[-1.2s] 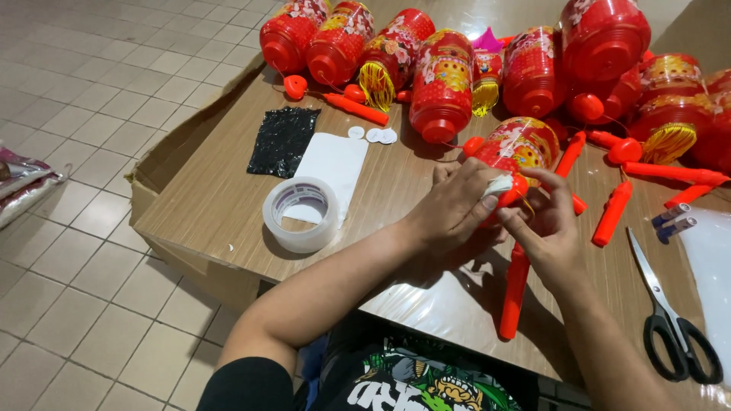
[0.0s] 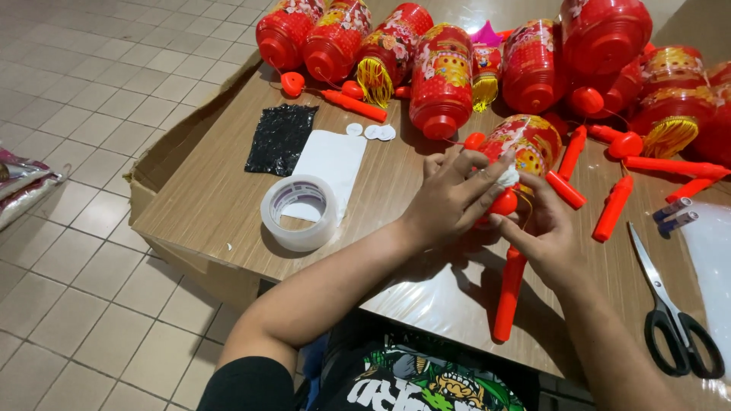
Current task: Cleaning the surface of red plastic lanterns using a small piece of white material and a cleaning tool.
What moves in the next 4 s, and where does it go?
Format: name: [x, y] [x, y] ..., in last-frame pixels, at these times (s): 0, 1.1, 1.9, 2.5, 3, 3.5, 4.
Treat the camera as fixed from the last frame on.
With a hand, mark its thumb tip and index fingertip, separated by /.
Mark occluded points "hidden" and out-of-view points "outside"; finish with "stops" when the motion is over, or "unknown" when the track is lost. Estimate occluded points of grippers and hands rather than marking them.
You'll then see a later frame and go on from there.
small white cleaning wad: [508, 176] [514, 194] [512, 193] [499, 170] [503, 184] [507, 187] [510, 190]
left hand: [500, 191]/[512, 154] [511, 210]/[529, 182] [511, 209]/[528, 182] [492, 180]/[503, 155] [503, 198]/[506, 176] [501, 199]/[510, 178] [500, 198]/[509, 185]
right hand: [494, 221]/[512, 168] [523, 201]/[522, 162] [521, 200]/[520, 158] [503, 216]/[504, 176] [534, 200]/[541, 178] [490, 222]/[496, 193] [522, 206]/[537, 178]

